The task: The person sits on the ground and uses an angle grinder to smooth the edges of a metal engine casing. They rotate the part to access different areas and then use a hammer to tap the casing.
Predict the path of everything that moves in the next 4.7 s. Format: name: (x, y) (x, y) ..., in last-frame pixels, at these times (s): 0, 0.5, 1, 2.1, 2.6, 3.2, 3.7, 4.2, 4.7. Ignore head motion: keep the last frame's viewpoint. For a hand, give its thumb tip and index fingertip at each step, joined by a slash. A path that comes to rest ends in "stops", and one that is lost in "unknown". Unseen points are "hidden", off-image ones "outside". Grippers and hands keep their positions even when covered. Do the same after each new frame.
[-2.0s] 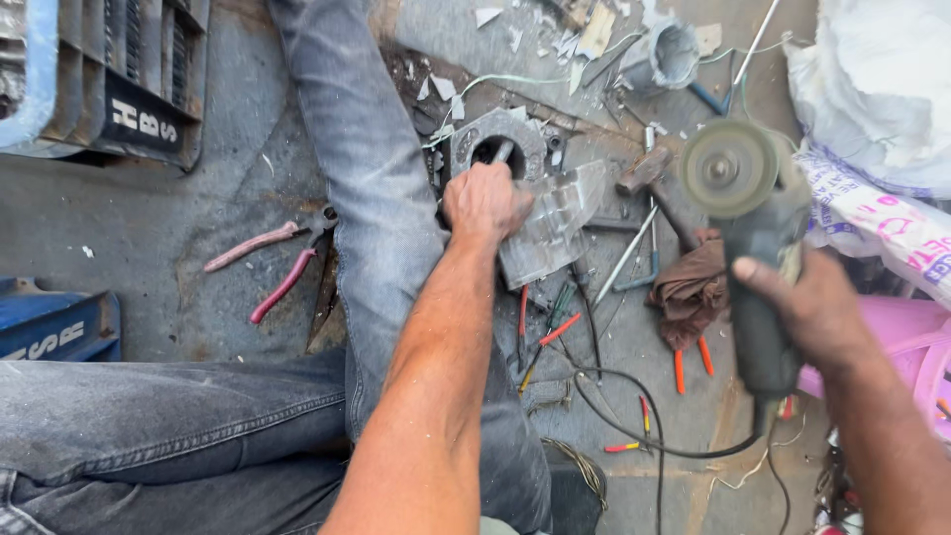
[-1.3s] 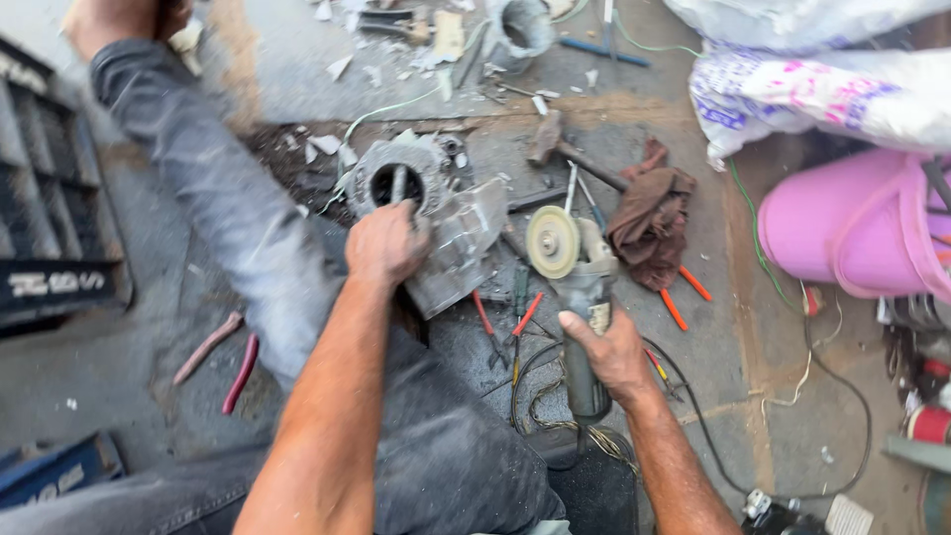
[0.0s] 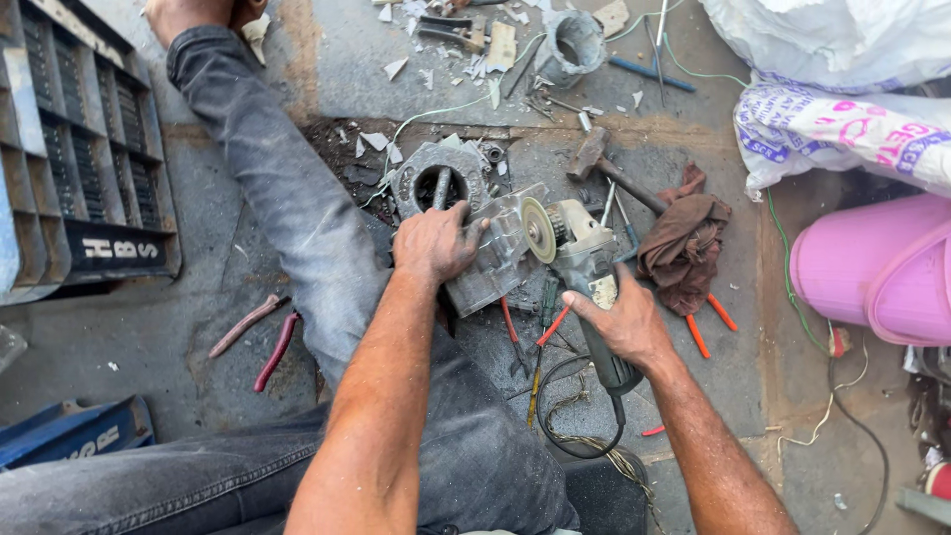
angle grinder: (593, 285) (594, 275) (596, 271) (596, 267) (597, 264) (597, 260) (598, 254) stops
left hand: (486, 224)/(463, 222) (482, 218)/(460, 225) (474, 222)/(461, 229) (467, 226)/(461, 227) (471, 217)/(463, 225) (471, 216)/(464, 225) (467, 218)/(463, 224) (466, 219)/(462, 223) (474, 206)/(464, 222)
right hand: (566, 298)/(599, 274) (568, 292)/(605, 267) (568, 290)/(616, 255) (569, 288)/(602, 257) (569, 285)/(603, 255) (572, 283)/(601, 256) (572, 280)/(602, 255) (573, 278)/(602, 251) (573, 276)/(599, 246)

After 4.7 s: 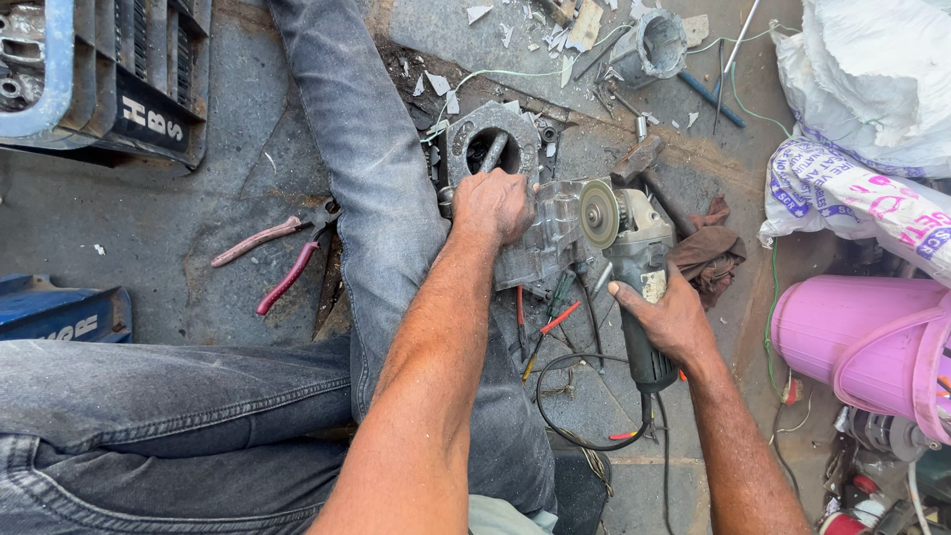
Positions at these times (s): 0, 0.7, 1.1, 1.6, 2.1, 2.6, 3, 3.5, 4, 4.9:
angle grinder: (640, 272) (640, 270) (640, 268) (643, 268) (641, 268) (641, 264) (642, 254) (716, 315) (654, 396) (633, 395)
left hand: (531, 195)/(512, 207) (535, 188)/(512, 206) (533, 189)/(512, 205) (534, 187)/(513, 203) (532, 189)/(512, 203) (530, 187)/(513, 200) (523, 193)/(514, 205) (527, 184)/(504, 195) (538, 202)/(515, 203) (521, 252)/(514, 201)
right hand: (612, 289)/(638, 269) (612, 287)/(636, 267) (613, 287)/(637, 266) (615, 285)/(639, 265) (615, 284)/(639, 266) (614, 282)/(638, 263) (615, 269)/(643, 249) (690, 335)/(705, 316) (638, 401)/(640, 391) (618, 399)/(620, 393)

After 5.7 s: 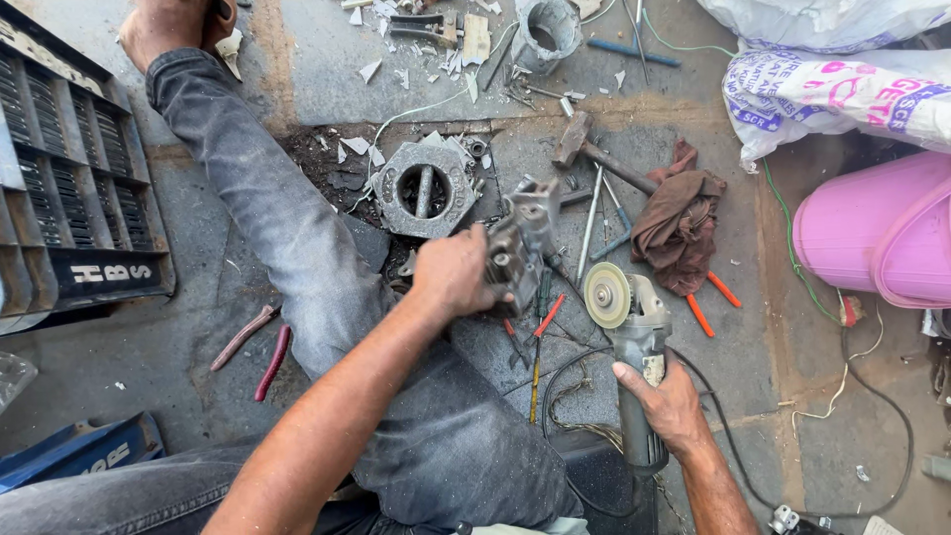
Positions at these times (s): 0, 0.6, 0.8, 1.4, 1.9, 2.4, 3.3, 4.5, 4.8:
angle grinder: (637, 357) (633, 354) (637, 358) (660, 360) (607, 306) (591, 303) (582, 291) stops
metal engine casing: (514, 253) (503, 284) (508, 277) (526, 247) (491, 268) (487, 274) stops
left hand: (504, 303)/(471, 252) (488, 355)/(507, 289) (493, 337)/(508, 284) (556, 258)/(550, 221) (489, 330)/(488, 273) (502, 304)/(499, 287) (501, 312)/(499, 285) (508, 308)/(505, 284) (510, 309)/(506, 285)
right hand: (616, 368)/(631, 361) (610, 365)/(631, 349) (615, 367)/(631, 360) (639, 366)/(656, 356) (587, 321)/(611, 307) (572, 319)/(599, 308) (562, 306)/(593, 297) stops

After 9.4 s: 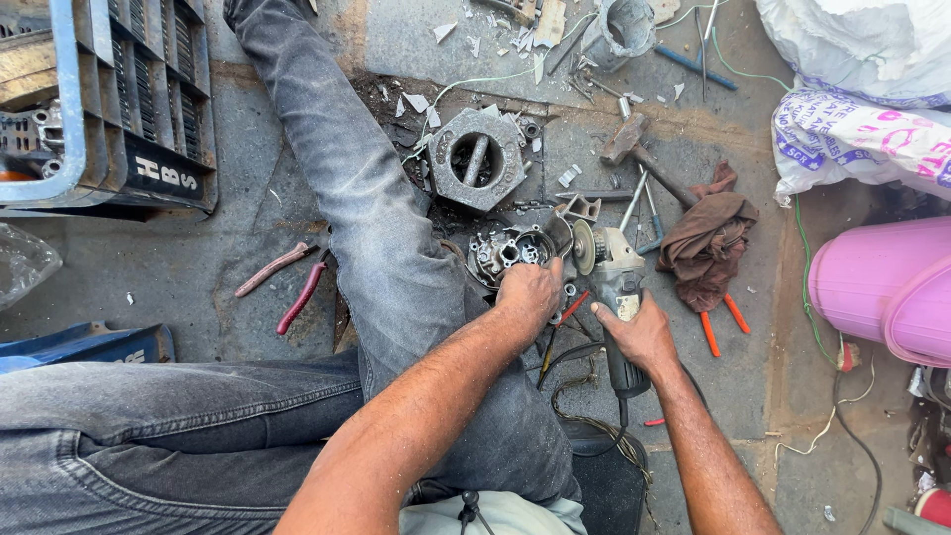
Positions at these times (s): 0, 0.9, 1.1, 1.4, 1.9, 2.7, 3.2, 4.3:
angle grinder: (620, 294) (622, 290) (628, 292) (619, 304) (604, 274) (598, 269) stops
metal engine casing: (520, 263) (522, 260) (519, 254) (512, 254) (532, 238) stops
left hand: (548, 292)/(543, 269) (549, 291)/(544, 269) (544, 286)/(541, 266) (522, 286)/(526, 249) (513, 282)/(508, 225) (516, 285)/(516, 229) (514, 286)/(517, 231) (512, 268)/(502, 210)
right hand: (595, 308)/(624, 300) (598, 306)/(628, 295) (606, 306)/(628, 294) (595, 315)/(623, 303) (585, 286)/(613, 270) (583, 281)/(614, 268) (579, 279)/(616, 264) (583, 276)/(607, 260)

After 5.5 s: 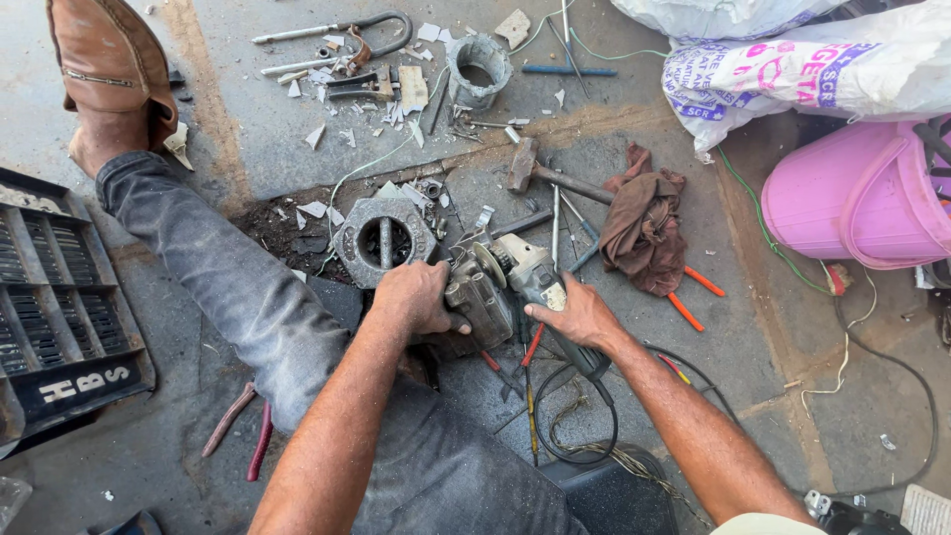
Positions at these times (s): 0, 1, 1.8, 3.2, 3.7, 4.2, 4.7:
angle grinder: (542, 290) (539, 288) (535, 286) (545, 285) (592, 323) (612, 343) (707, 366)
left hand: (463, 336)/(435, 283) (462, 335)/(434, 281) (459, 334)/(432, 285) (460, 330)/(433, 280) (447, 330)/(428, 271) (434, 320)/(429, 271) (449, 343)/(415, 280)
right hand: (528, 311)/(553, 280) (526, 310)/(551, 279) (524, 312)/(552, 280) (532, 305)/(550, 277) (574, 341)/(592, 310) (646, 333)/(603, 345) (708, 368)/(684, 370)

